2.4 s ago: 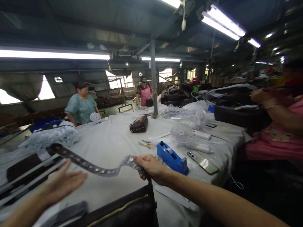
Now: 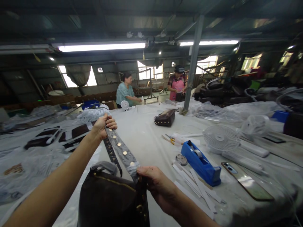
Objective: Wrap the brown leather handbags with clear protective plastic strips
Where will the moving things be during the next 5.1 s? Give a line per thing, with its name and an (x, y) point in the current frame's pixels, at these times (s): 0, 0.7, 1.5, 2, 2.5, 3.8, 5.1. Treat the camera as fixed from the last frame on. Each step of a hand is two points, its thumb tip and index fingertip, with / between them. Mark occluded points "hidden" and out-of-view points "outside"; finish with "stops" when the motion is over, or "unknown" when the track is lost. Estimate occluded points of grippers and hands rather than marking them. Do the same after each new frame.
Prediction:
brown leather handbag with studded strap: (114, 202) (105, 206) (104, 197) (98, 194) (99, 198) (100, 190) (91, 186)
clear plastic strap sleeve: (123, 151) (117, 157) (127, 166) (113, 171) (120, 171) (121, 170) (119, 165)
left hand: (108, 113)/(109, 117) (105, 116)/(105, 120) (133, 178)/(128, 189) unknown
right hand: (137, 168)/(138, 179) (132, 192)/(127, 186) (130, 195)/(125, 201) (122, 195)/(119, 197) (115, 181)/(112, 193) (123, 180)/(126, 194) (126, 169)/(125, 179)

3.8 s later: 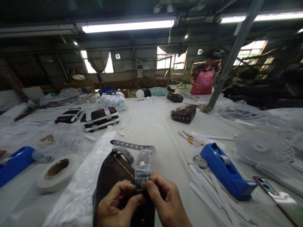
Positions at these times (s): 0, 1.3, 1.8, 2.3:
brown leather handbag with studded strap: (121, 183) (113, 175) (121, 180) (118, 175)
clear plastic strap sleeve: (143, 166) (141, 160) (152, 161) (146, 144)
right hand: (147, 180)/(148, 195) (150, 167)/(146, 176) (159, 170)/(154, 174) (150, 153)/(142, 158)

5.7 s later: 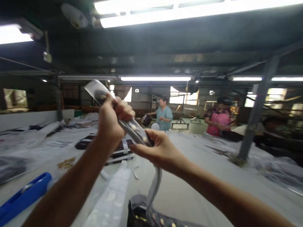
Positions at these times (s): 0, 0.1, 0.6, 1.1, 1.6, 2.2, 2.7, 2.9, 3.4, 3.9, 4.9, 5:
brown leather handbag with studded strap: (147, 219) (147, 219) outside outside stops
clear plastic strap sleeve: (142, 139) (147, 135) (139, 169) (128, 182) (155, 166) (165, 149) (156, 153) (160, 162) (165, 171) (158, 186) (154, 194) (156, 195)
left hand: (110, 91)/(117, 103) (101, 92)/(112, 94) unknown
right hand: (131, 148)/(139, 148) (132, 142)/(139, 143) (201, 209)/outside outside (151, 176)/(149, 168) (176, 156)/(175, 161) (158, 167)/(158, 165) (159, 167)/(159, 161) (167, 180)/(167, 178) (159, 190)/(156, 177) (148, 197)/(152, 199) (150, 198)/(154, 201)

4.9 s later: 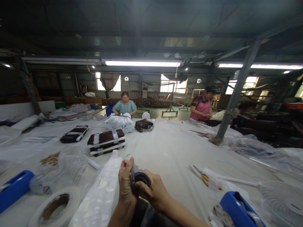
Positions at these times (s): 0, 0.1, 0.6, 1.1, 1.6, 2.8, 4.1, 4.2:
brown leather handbag with studded strap: (149, 216) (149, 216) (149, 216) (149, 216) (149, 216) outside outside outside
clear plastic strap sleeve: (140, 178) (143, 178) (142, 175) (141, 142) (145, 141) (170, 165) (163, 179) (160, 180)
left hand: (133, 157)/(129, 166) (134, 156)/(132, 163) (134, 161)/(137, 159) (123, 128)/(130, 132) unknown
right hand: (134, 181)/(139, 182) (137, 181)/(141, 183) (136, 183)/(143, 179) (139, 150)/(141, 148) (144, 148)/(147, 145) (167, 167)/(169, 163) (162, 178)/(165, 180) (160, 180)/(163, 183)

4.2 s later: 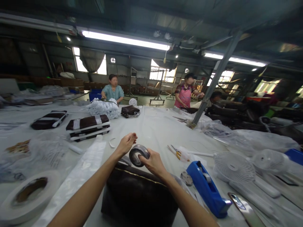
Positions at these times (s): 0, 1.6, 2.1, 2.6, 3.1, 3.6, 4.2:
clear plastic strap sleeve: (139, 155) hidden hidden (141, 170) (139, 175) (136, 179) (122, 181)

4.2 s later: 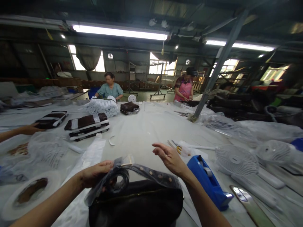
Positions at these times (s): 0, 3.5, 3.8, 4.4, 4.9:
brown leather handbag with studded strap: (136, 203) (139, 197) (132, 199) (137, 199) (134, 198)
clear plastic strap sleeve: (117, 180) (117, 181) (115, 182) (109, 198) (108, 196)
white and brown paper strip: hidden (185, 187) (128, 193) (113, 176) (112, 177)
left hand: (114, 166)/(116, 171) (114, 169)/(115, 169) (116, 169)/(122, 170) (111, 185)/(112, 187) (110, 185)/(115, 180)
right hand: (154, 152)/(150, 148) (183, 191)/(180, 192) (129, 196)/(132, 213) (117, 186)/(115, 201) (114, 188)/(116, 196)

